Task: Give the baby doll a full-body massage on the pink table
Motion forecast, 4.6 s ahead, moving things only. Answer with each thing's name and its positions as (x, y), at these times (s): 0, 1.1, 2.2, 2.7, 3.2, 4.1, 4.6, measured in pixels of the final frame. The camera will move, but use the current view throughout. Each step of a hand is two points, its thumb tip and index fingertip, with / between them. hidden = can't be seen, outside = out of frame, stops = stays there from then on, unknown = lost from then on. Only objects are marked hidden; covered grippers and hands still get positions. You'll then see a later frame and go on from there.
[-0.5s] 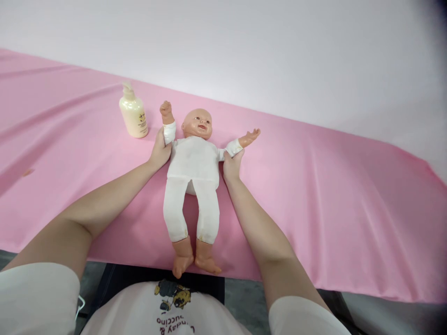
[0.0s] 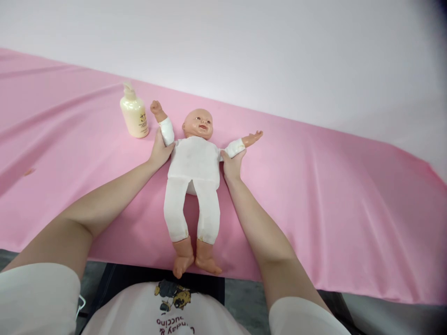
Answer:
left hand: (177, 142)/(168, 126) (174, 148)/(184, 140) (171, 147)/(180, 134) (172, 149)/(184, 138) (173, 146)/(181, 135) (173, 146)/(183, 132) (174, 147)/(186, 135)
right hand: (223, 150)/(240, 141) (220, 156)/(214, 148) (222, 154)/(224, 142) (221, 156)/(214, 149) (221, 154)/(220, 146) (224, 155)/(222, 143) (219, 156)/(212, 149)

